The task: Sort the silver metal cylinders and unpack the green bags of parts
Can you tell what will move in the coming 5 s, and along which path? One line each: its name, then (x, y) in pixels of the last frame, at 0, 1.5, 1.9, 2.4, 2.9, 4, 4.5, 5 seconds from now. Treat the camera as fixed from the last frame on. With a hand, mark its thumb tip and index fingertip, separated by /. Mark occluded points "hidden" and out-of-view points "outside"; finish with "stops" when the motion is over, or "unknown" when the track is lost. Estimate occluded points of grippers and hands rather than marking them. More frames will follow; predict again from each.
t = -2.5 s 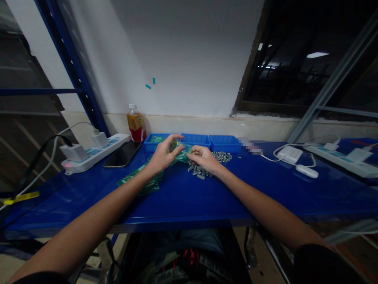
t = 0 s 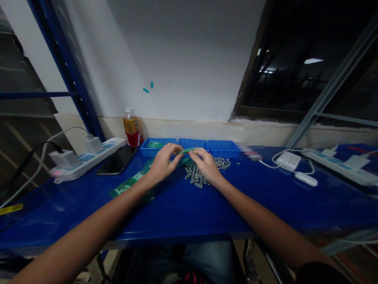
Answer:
small green plastic bag: (185, 152) (163, 146) (163, 146) (163, 146) hidden hidden hidden hidden
small green plastic bag: hidden hidden (156, 164) (159, 162) (184, 157) (186, 160) (184, 161) (182, 159)
left hand: (183, 155)/(183, 153) (165, 154)/(162, 152) (159, 168)/(155, 159) (159, 166)/(157, 155) (181, 157)/(179, 159) (184, 160)/(183, 153) (187, 164)/(183, 166) (187, 163)/(184, 165)
right hand: (192, 152)/(187, 156) (200, 151)/(197, 152) (191, 161)/(190, 162) (185, 170)/(183, 170) (185, 161)/(187, 164) (192, 155)/(191, 158) (186, 157)/(188, 161) (186, 160)/(187, 163)

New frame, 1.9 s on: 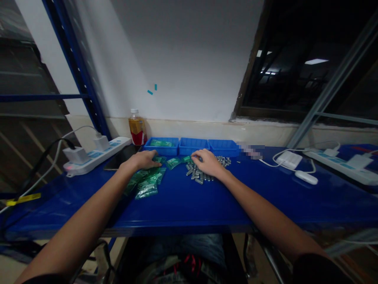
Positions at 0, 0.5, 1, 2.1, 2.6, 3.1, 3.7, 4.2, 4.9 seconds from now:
small green plastic bag: (159, 161) (162, 160) (185, 154) (188, 156) (185, 158) (184, 156) (187, 155) (186, 158) (187, 155)
left hand: (162, 165)/(158, 157) (162, 163)/(160, 153) (183, 154)/(181, 156) (186, 157)/(185, 151) (189, 161)/(185, 163) (188, 160)/(185, 162) (186, 157)/(181, 162) (186, 157)/(183, 158) (186, 159)/(184, 160)
right hand: (193, 158)/(191, 159) (186, 166)/(184, 166) (187, 158)/(188, 161) (193, 152)/(192, 156) (188, 154)/(189, 158) (187, 156)/(188, 159) (190, 156)/(189, 159) (189, 163)/(192, 167) (190, 159)/(189, 161)

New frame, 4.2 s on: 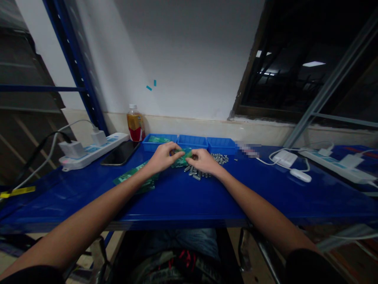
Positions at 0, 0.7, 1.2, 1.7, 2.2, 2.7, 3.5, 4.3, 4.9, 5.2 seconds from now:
small green plastic bag: (184, 155) (185, 151) (186, 151) (188, 150) (184, 154) (183, 154) (190, 147) (188, 148) (181, 145) (190, 148)
left hand: (184, 153)/(181, 155) (184, 155)/(182, 156) (181, 153)/(181, 149) (181, 155)/(185, 154) (183, 146)/(184, 156) (182, 152)/(184, 151) (185, 158)/(191, 153) (181, 154)/(187, 152) (178, 145)/(179, 144) (183, 154)/(189, 151)
right hand: (187, 160)/(190, 163) (188, 156)/(187, 158) (193, 154)/(187, 153) (191, 149)/(192, 147) (189, 153)/(185, 153) (188, 156)/(184, 157) (191, 145)/(188, 149) (191, 143)/(187, 149) (185, 150)/(185, 151) (191, 145)/(187, 149)

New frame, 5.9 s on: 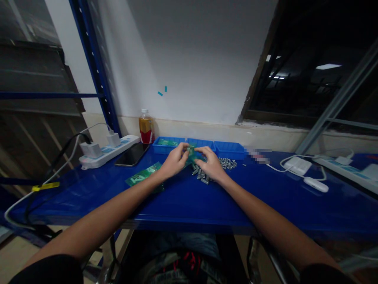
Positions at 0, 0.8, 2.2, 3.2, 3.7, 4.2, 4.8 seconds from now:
left hand: (190, 153)/(191, 149) (185, 142)/(189, 158) (189, 155)/(194, 153) (189, 158)/(193, 155) (187, 145)/(186, 161) (190, 155)/(191, 156) (186, 144)/(188, 158)
right hand: (196, 158)/(193, 151) (195, 157)/(187, 152) (197, 147)/(191, 156) (197, 148)/(194, 158) (192, 160)/(188, 160) (196, 148)/(189, 155) (195, 158)/(188, 152)

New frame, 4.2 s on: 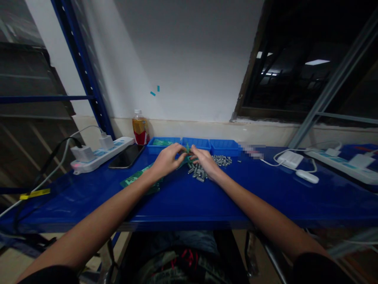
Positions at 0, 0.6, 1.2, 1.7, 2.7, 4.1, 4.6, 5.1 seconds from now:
small green plastic bag: (187, 153) (183, 154) (190, 151) (196, 150) (187, 152) (183, 154) (182, 154) (183, 148)
left hand: (185, 155)/(186, 155) (180, 144)/(183, 158) (187, 158)/(189, 154) (190, 158)/(192, 158) (183, 151)/(181, 152) (182, 152)/(181, 150) (178, 146)/(183, 147) (183, 149)/(184, 144)
right hand: (190, 147)/(184, 154) (190, 157)/(182, 152) (191, 147)/(188, 154) (193, 152)/(194, 150) (188, 156)/(192, 157) (192, 161)/(189, 161) (194, 160)/(189, 161) (187, 153)/(185, 155)

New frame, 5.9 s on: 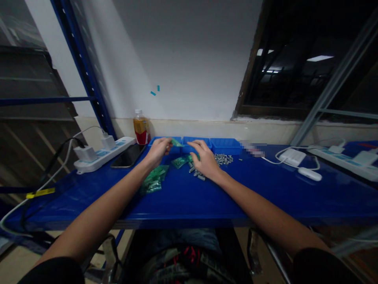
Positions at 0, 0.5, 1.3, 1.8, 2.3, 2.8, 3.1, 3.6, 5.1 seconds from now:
small green plastic bag: (179, 162) (181, 160) (188, 154) (189, 151) (184, 148) (190, 148) (193, 148) (188, 148) (187, 148)
left hand: (174, 138)/(172, 145) (186, 164)/(180, 160) (189, 155)/(189, 149) (182, 142)/(182, 156) (182, 147)/(180, 136) (182, 156)/(190, 157) (187, 154)/(189, 155) (185, 151)/(185, 147) (190, 155)/(186, 143)
right hand: (192, 153)/(186, 144) (195, 154)/(194, 150) (191, 150)/(192, 155) (195, 151)/(194, 150) (193, 150)/(191, 154) (193, 150)/(193, 147) (197, 149)/(197, 148) (192, 152)/(189, 152) (190, 151)/(191, 153)

